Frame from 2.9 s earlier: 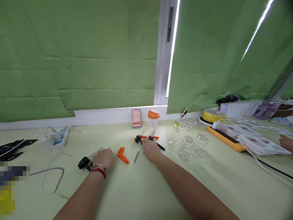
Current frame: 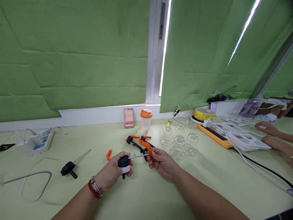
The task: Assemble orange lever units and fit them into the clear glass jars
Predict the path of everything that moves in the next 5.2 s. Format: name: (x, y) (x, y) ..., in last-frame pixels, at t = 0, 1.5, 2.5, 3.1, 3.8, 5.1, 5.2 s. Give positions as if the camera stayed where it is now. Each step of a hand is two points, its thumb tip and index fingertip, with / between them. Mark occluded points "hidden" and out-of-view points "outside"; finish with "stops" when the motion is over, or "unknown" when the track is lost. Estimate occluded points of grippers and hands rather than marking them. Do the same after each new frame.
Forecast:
black round knob with metal shaft: (124, 162) (130, 174) (115, 156) (113, 154) (118, 157) (135, 177) (135, 178)
orange lever: (148, 147) (136, 169) (121, 149) (118, 148) (123, 150) (141, 170) (141, 170)
thin metal pin: (126, 159) (126, 159) (126, 159) (128, 165) (130, 173) (133, 162) (133, 162)
left hand: (132, 168)/(130, 160) (137, 190)/(140, 170) (116, 148)/(119, 146) (113, 145)/(116, 146) (117, 147)/(122, 147) (133, 159)/(141, 171) (133, 158)/(141, 171)
right hand: (152, 152)/(150, 153) (142, 170)/(145, 174) (138, 172)/(135, 170) (127, 165)/(128, 167) (124, 195)/(125, 196) (133, 156)/(136, 154) (133, 156)/(136, 154)

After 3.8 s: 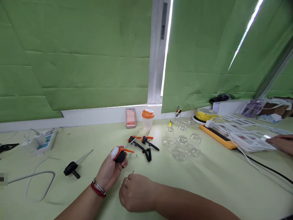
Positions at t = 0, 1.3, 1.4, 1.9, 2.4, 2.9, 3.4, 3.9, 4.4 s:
black round knob with metal shaft: (120, 157) (138, 178) (138, 178) (137, 175) (137, 175) (136, 172) (136, 178) (134, 170) (126, 160)
orange lever: (125, 150) (143, 170) (144, 170) (136, 168) (135, 169) (141, 166) (140, 165) (140, 163) (128, 153)
thin metal pin: (132, 174) (136, 162) (136, 163) hidden hidden hidden hidden hidden hidden
left hand: (120, 147)/(124, 147) (136, 159)/(144, 172) (136, 159)/(144, 171) (133, 156)/(141, 169) (133, 156)/(142, 169) (132, 155)/(143, 164) (139, 168)/(147, 162) (143, 172)/(142, 166) (136, 158)/(132, 156)
right hand: (126, 195)/(127, 197) (136, 156)/(138, 155) (136, 156)/(138, 155) (136, 162)/(135, 162) (137, 165)/(135, 166) (135, 182)/(131, 174) (135, 182)/(135, 184) (138, 166)/(135, 161) (153, 153)/(153, 152)

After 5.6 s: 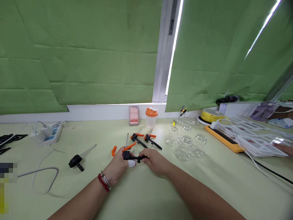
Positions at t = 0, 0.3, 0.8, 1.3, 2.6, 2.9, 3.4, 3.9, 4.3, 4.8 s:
black round knob with metal shaft: (127, 155) (126, 155) (125, 155) (125, 151) (130, 150) (130, 151) (133, 155) (133, 156) (130, 157) (134, 168)
orange lever: (130, 147) (129, 146) (129, 145) (126, 146) (129, 145) (130, 145) hidden hidden hidden (122, 178)
black tube handle: (141, 158) (139, 158) (136, 160) (136, 158) (140, 170) (139, 169) (139, 171) (138, 171) (136, 168) hidden
left hand: (137, 161)/(132, 152) (135, 161)/(130, 152) (134, 161)/(130, 147) (131, 157)/(126, 144) (140, 178)/(136, 144) (141, 178)/(137, 146) (141, 179)/(138, 146) (139, 176)/(138, 146) (140, 176)/(134, 147) (134, 162)/(136, 157)
right hand: (144, 160)/(139, 160) (144, 160)/(138, 160) (141, 162)/(132, 158) (137, 161)/(133, 157) (136, 163)/(132, 162) (135, 165)/(132, 162) (135, 165)/(132, 163) (134, 164)/(132, 164) (140, 154)/(138, 152) (142, 155)/(141, 158)

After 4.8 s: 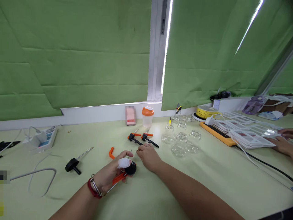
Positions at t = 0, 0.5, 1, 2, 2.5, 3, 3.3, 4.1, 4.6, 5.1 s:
black round knob with metal shaft: (131, 168) (131, 174) (131, 175) stops
orange lever: (119, 178) (119, 183) stops
left hand: (131, 162)/(133, 156) (132, 162)/(135, 162) (132, 164)/(136, 164) (134, 163)/(135, 165) stops
right hand: (139, 155)/(139, 157) (139, 160)/(140, 163) (142, 162)/(140, 164) (134, 171)/(134, 168) (133, 174)/(134, 170) (133, 173)/(134, 169) (134, 173)/(134, 168) (134, 173)/(134, 171) (134, 175)/(135, 170) (133, 179)/(135, 169)

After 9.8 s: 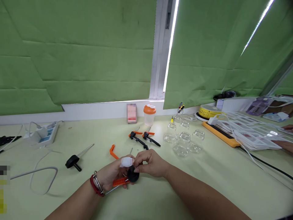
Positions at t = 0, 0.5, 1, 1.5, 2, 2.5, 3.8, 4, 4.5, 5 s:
black round knob with metal shaft: (133, 175) (133, 174) (133, 174) (133, 175) (133, 175) (133, 175) (136, 154) (131, 149) (127, 152) (125, 145)
orange lever: (119, 182) (119, 182) (119, 182) (119, 182) (120, 181) (120, 182) (140, 159) (139, 152) (128, 145) (129, 137)
black tube handle: hidden hidden hidden hidden hidden hidden (124, 173) (129, 173) (133, 161) (139, 148)
thin metal pin: hidden hidden hidden hidden hidden hidden hidden (128, 157) (129, 152) (130, 149)
left hand: (134, 161)/(135, 166) (134, 157)/(136, 166) (134, 162)/(135, 166) (133, 161)/(135, 166) (133, 159)/(136, 164) (134, 163)/(136, 166) (115, 183)/(136, 143) (105, 174)/(133, 140) (132, 152)/(132, 145) (117, 141)/(120, 143)
right hand: (135, 172)/(134, 170) (135, 172)/(133, 165) (135, 173)/(134, 168) (135, 172)/(133, 169) (135, 173)/(133, 167) (135, 172)/(133, 169) (130, 176)/(118, 168) (126, 181)/(120, 188) (138, 169)/(134, 173) (143, 149)/(138, 145)

